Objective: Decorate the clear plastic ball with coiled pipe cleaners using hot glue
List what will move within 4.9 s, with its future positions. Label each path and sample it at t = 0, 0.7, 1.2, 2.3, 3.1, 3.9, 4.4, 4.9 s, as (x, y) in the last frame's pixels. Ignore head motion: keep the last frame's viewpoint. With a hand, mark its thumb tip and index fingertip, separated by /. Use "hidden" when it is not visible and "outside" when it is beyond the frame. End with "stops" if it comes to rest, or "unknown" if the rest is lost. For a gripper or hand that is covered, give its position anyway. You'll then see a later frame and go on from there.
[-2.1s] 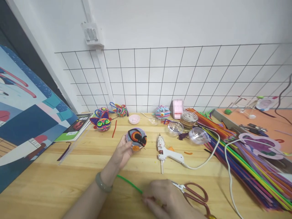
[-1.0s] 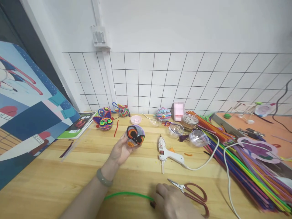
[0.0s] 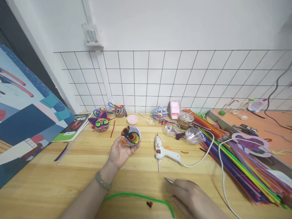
clear plastic ball decorated with orange and black coils: (131, 136) (138, 143) (143, 150) (148, 162) (146, 160) (143, 153) stops
green pipe cleaner: (141, 196) (147, 183) (153, 161) (154, 156) (158, 153) (163, 159) (147, 148) (146, 148)
left hand: (124, 135)/(132, 131) (134, 144)/(136, 133) (140, 153)/(142, 137) (145, 159)/(152, 149) (147, 161)/(149, 148) (144, 154)/(143, 142) stops
right hand: (172, 194)/(170, 199) (123, 203)/(124, 200) (161, 159)/(152, 156) (159, 153)/(154, 156) (155, 153)/(154, 155) (154, 153)/(147, 151) (154, 152)/(148, 151) (156, 151)/(148, 150)

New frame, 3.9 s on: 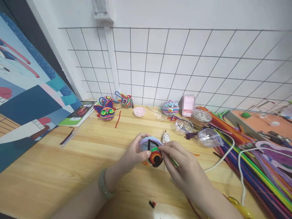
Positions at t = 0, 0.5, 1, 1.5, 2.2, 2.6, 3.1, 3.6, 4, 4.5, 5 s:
green pipe cleaner: (175, 162) (155, 147) (155, 146) (154, 147) (155, 147) (154, 147) (153, 147) (153, 146) (152, 144) stops
left hand: (152, 153)/(151, 138) (152, 152)/(149, 137) (153, 152)/(150, 137) (152, 152)/(150, 137) (151, 147)/(151, 137) (154, 154)/(152, 139) (153, 152)/(149, 137) (151, 151)/(147, 135) (150, 149)/(145, 134) stops
right hand: (165, 154)/(156, 150) (164, 153)/(157, 150) (167, 152)/(158, 150) (165, 153)/(156, 149) (168, 150)/(157, 145) (165, 151)/(155, 147) (166, 152)/(157, 149) (166, 153)/(157, 149) (166, 155)/(155, 146) stops

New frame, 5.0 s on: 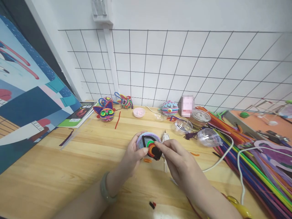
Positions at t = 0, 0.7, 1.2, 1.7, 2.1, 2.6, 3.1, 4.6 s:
clear plastic ball decorated with orange and black coils: (149, 147) (152, 148) (136, 133) (139, 134) (141, 136) (144, 139) stops
green pipe cleaner: (151, 143) (167, 137) (139, 171) (155, 187) stops
white hot glue gun: (165, 137) (165, 137) (165, 137) (169, 150) (184, 147) (183, 155) stops
left hand: (149, 148)/(147, 133) (151, 150)/(150, 135) (132, 129)/(133, 126) (142, 137)/(139, 127) (147, 143)/(137, 126) (150, 149)/(143, 130) stops
right hand: (167, 153)/(154, 144) (173, 144)/(167, 130) (153, 183)/(141, 177) (182, 155)/(172, 148) (182, 151)/(179, 148) (182, 168)/(175, 162) (181, 168)/(175, 167) (181, 169)/(176, 166)

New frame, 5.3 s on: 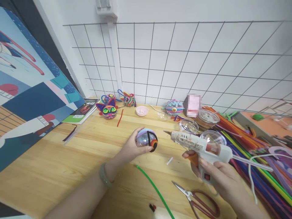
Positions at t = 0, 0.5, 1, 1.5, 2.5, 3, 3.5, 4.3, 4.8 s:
clear plastic ball decorated with orange and black coils: (147, 140) (141, 133) (143, 135) (144, 137) (151, 145) (150, 146) stops
green pipe cleaner: (156, 189) (156, 189) (148, 178) (174, 178) (169, 139) (168, 140) (167, 141) stops
white hot glue gun: (203, 149) (175, 155) (171, 154) stops
left hand: (152, 149)/(145, 128) (143, 134)/(138, 124) (146, 138)/(140, 125) (147, 138)/(142, 126) (149, 144)/(150, 133) (149, 144)/(150, 134) (151, 147)/(149, 134) (150, 148)/(148, 134) (150, 146)/(147, 133)
right hand: (196, 158)/(202, 178) (181, 158)/(175, 149) (155, 183)/(153, 189) (173, 175)/(163, 168) (183, 150)/(175, 142) (182, 151)/(173, 143) (182, 152)/(172, 143) (179, 153)/(171, 145) (178, 151)/(170, 144)

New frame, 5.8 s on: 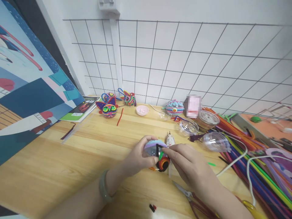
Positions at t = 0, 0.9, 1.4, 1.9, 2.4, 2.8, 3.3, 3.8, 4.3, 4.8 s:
green pipe cleaner: (161, 155) (161, 154) (160, 152) (162, 157) (163, 159) (163, 159) (161, 156) (160, 152) (161, 151) (181, 165)
left hand: (161, 159)/(158, 142) (160, 160)/(157, 141) (159, 156)/(156, 139) (161, 161)/(158, 142) (161, 164)/(158, 144) (161, 164)/(158, 144) (161, 159)/(157, 141) (159, 156)/(155, 139) stops
right hand: (172, 157)/(162, 150) (173, 158)/(163, 154) (173, 156)/(162, 152) (171, 160)/(164, 156) (170, 162)/(165, 161) (171, 161)/(164, 160) (177, 161)/(161, 155) (174, 156)/(161, 151) (172, 157)/(163, 153) (169, 159)/(160, 152)

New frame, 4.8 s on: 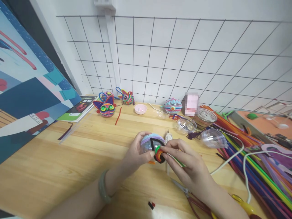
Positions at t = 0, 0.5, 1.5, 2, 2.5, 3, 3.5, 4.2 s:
clear plastic ball decorated with orange and black coils: (153, 148) (153, 150) (151, 148) (149, 144) (148, 143) (153, 149) (153, 150) (147, 144)
green pipe cleaner: (179, 162) (158, 149) (162, 149) (174, 155) (170, 152) (158, 148) (158, 149) (181, 165)
left hand: (156, 152)/(152, 136) (155, 150)/(152, 136) (154, 148)/(150, 134) (150, 144)/(146, 131) (149, 142)/(146, 130) (156, 150)/(152, 135) (155, 148)/(152, 137) (150, 140)/(146, 132)
right hand: (167, 157)/(158, 150) (169, 159)/(157, 153) (170, 155)/(166, 137) (177, 147)/(173, 135) (179, 147)/(175, 146) (168, 155)/(159, 150) (168, 156)/(159, 151) (172, 152)/(162, 146)

